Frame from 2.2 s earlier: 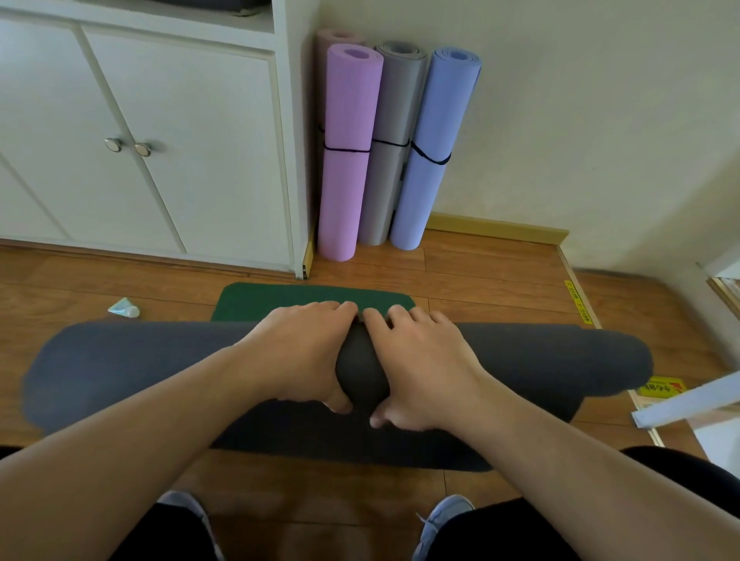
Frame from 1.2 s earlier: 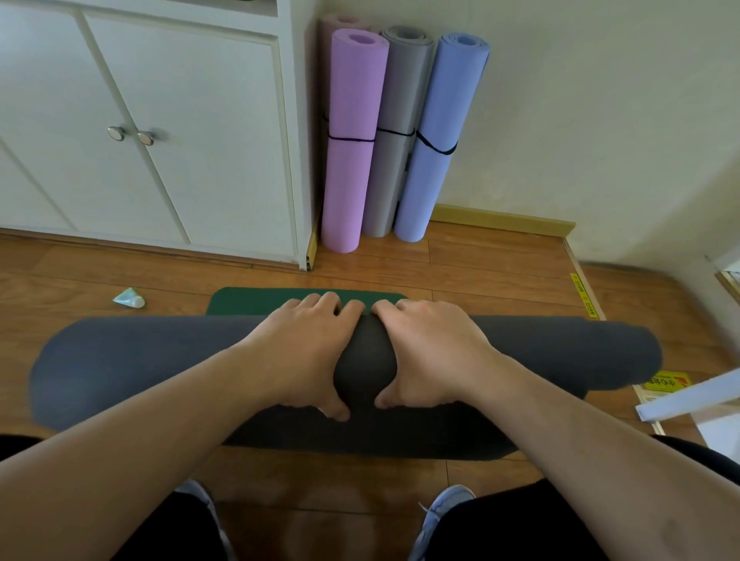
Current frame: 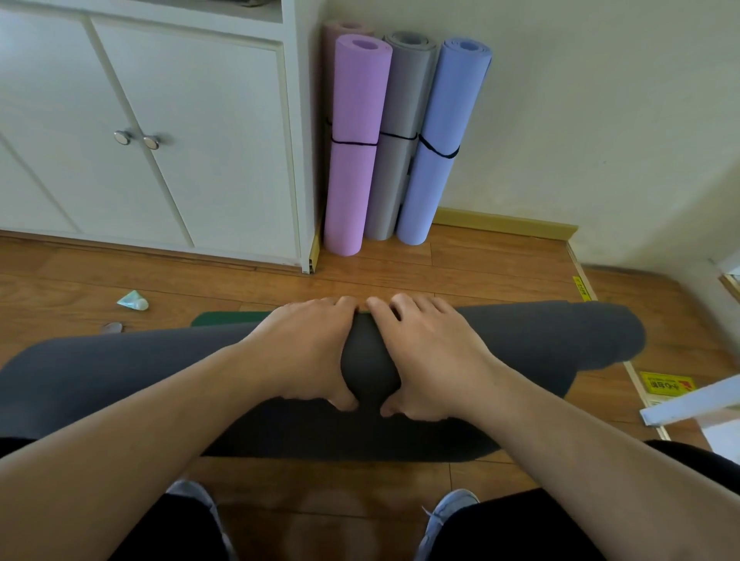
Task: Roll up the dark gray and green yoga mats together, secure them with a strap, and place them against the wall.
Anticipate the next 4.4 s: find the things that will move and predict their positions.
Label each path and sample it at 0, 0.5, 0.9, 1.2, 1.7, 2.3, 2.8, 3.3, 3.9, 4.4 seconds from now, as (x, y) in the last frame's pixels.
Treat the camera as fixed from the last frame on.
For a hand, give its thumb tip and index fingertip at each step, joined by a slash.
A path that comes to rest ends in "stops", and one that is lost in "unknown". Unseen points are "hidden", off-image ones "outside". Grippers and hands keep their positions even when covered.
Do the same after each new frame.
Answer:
dark gray and green yoga mat: (364, 372) (369, 368) (365, 368) (370, 359) (364, 366) (362, 366) (359, 359) (364, 364) (355, 360) (353, 359)
left hand: (366, 402)/(367, 314) (355, 403)/(366, 314) (358, 411)/(375, 300) (365, 391)/(367, 307) (347, 412)/(361, 302) (360, 404)/(371, 307) (369, 385)/(368, 295) (362, 397)/(365, 305) (357, 405)/(361, 288) (363, 388)/(357, 301)
right hand: (379, 412)/(365, 296) (380, 404)/(367, 287) (372, 400)/(370, 309) (378, 392)/(374, 290) (369, 397)/(379, 314) (369, 397)/(373, 313) (378, 396)/(365, 281) (374, 390)/(369, 304) (373, 384)/(363, 294) (374, 393)/(358, 288)

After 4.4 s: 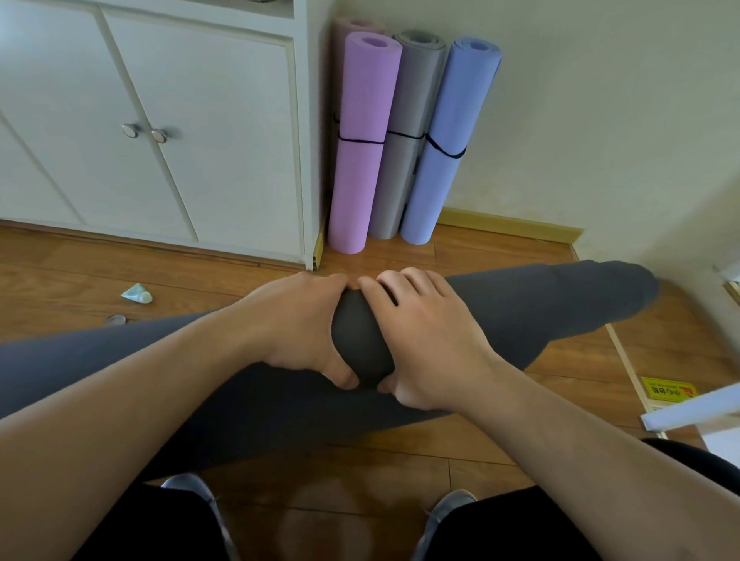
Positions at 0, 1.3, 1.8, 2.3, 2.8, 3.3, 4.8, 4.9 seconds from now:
dark gray and green yoga mat: (358, 356) (367, 362) (356, 364) (360, 360) (363, 371) (357, 367) (388, 246) (394, 237)
left hand: (369, 385)/(363, 298) (368, 394)/(367, 302) (362, 403)/(362, 314) (363, 394)/(362, 310) (359, 427)/(371, 296) (362, 396)/(367, 319) (380, 310)/(352, 216) (384, 307)/(360, 216)
right hand: (378, 390)/(364, 285) (368, 388)/(372, 292) (369, 402)/(360, 307) (377, 403)/(355, 274) (371, 403)/(374, 309) (363, 405)/(353, 273) (399, 246)/(426, 247) (410, 235)/(429, 225)

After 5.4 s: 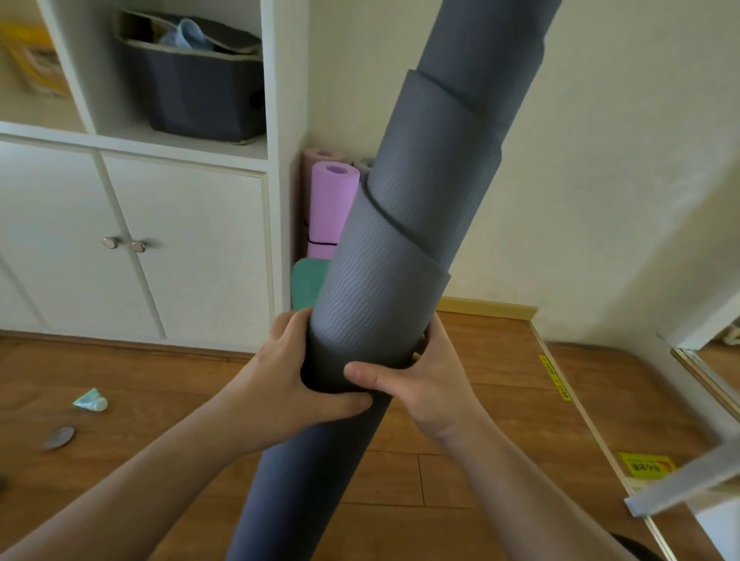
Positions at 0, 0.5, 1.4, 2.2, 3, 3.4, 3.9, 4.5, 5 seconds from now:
dark gray and green yoga mat: (376, 307) (358, 286) (443, 298) (447, 265) (388, 285) (397, 291) (376, 328) (380, 344) (374, 356)
left hand: (367, 405)/(330, 310) (370, 409)/(318, 318) (362, 381)/(357, 306) (347, 340)/(344, 330) (384, 434)/(348, 321) (384, 432)/(349, 326) (371, 445)/(346, 343) (315, 418)/(319, 413) (310, 368)/(312, 382)
right hand: (346, 379)/(387, 308) (334, 376)/(366, 310) (435, 415)/(430, 322) (411, 336)/(448, 277) (369, 384)/(391, 303) (503, 97)/(517, 50) (361, 127)/(374, 124) (380, 151)/(388, 153) (378, 170)/(375, 168)

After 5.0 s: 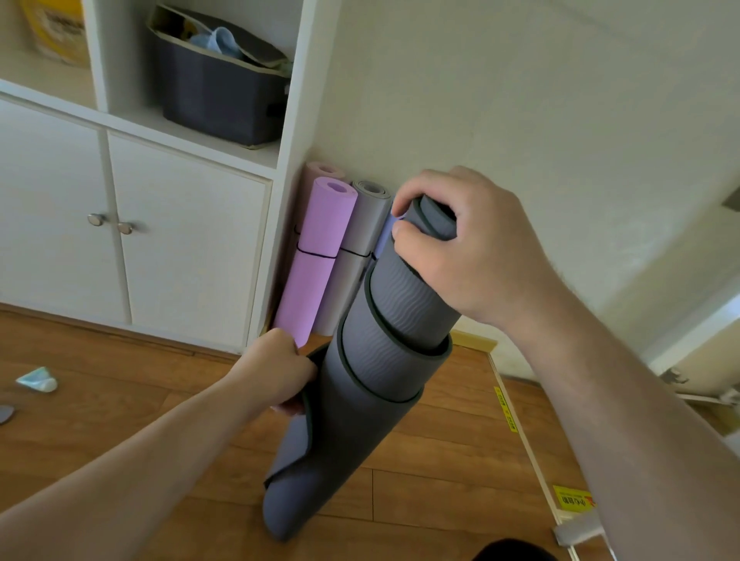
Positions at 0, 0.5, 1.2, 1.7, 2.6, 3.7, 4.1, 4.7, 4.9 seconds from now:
dark gray and green yoga mat: (368, 372) (326, 420) (315, 418) (340, 401) (348, 434) (369, 411) (361, 426) (356, 428) (354, 430)
left hand: (298, 375)/(298, 388) (301, 356)/(299, 370) (279, 384)/(275, 401) (298, 358)/(301, 370) (319, 355)/(316, 368) (407, 429)/(360, 373) (399, 399)/(348, 350) (363, 391)/(356, 352) (353, 380)/(352, 353)
right hand: (404, 219)/(401, 216) (346, 304)/(351, 304) (339, 292)/(334, 293) (337, 260)/(343, 262) (340, 333)/(353, 313) (367, 313)/(374, 316) (373, 316)/(378, 314) (359, 369)/(384, 359) (351, 375)/(385, 358)

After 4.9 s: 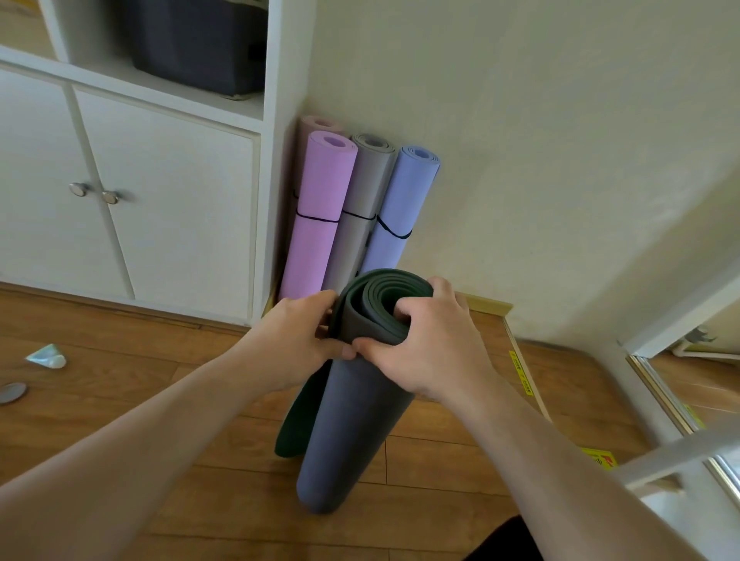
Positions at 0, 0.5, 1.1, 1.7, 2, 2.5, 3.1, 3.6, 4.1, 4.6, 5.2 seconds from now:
dark gray and green yoga mat: (356, 403) (341, 384) (336, 409) (344, 420) (341, 419) (343, 424) (355, 430) (348, 431) (337, 434) (355, 421) (406, 429)
left hand: (353, 349)/(352, 320) (320, 281)/(326, 284) (318, 311)/(323, 318) (344, 301)/(335, 343) (337, 305)/(324, 340) (335, 309)/(317, 345) (373, 316)/(354, 330) (360, 315)/(341, 334) (350, 305)/(335, 334) (408, 459)/(357, 313) (493, 444)/(466, 328)
right hand: (350, 343)/(389, 324) (367, 338)/(401, 325) (345, 330)/(385, 325) (367, 306)/(400, 339) (354, 316)/(385, 348) (354, 325)/(375, 260) (388, 259)/(373, 254) (371, 283)/(376, 312) (336, 393)/(352, 283) (352, 363)/(378, 275) (457, 364)/(472, 349)

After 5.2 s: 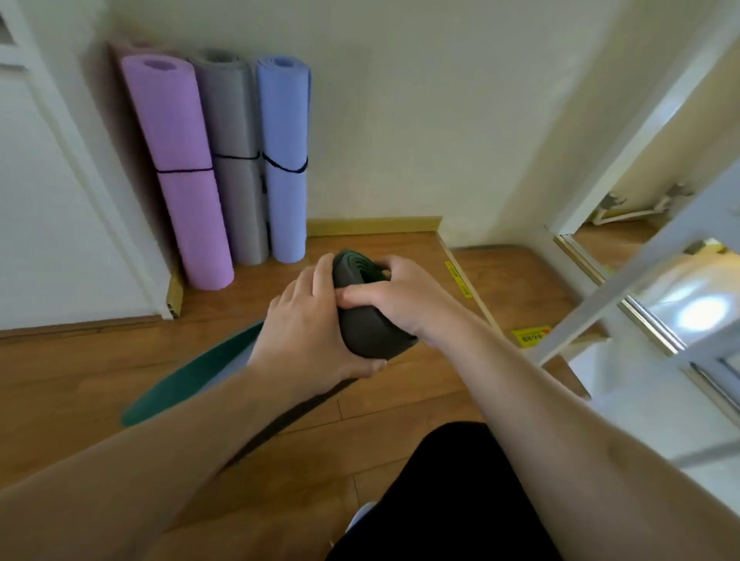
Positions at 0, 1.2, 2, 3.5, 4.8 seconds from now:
dark gray and green yoga mat: (289, 376) (427, 416) (391, 414) (152, 414) (135, 375)
black strap: hidden (469, 551) (463, 505) (107, 335) hidden
left hand: (386, 364)/(340, 252) (497, 451)/(480, 379) (472, 432)/(461, 361) (39, 250)/(8, 253) (53, 392)/(48, 238)
right hand: (327, 292)/(354, 273) (472, 549)/(475, 534) (464, 498)/(465, 496) (144, 322)/(163, 279) (196, 394)/(152, 275)

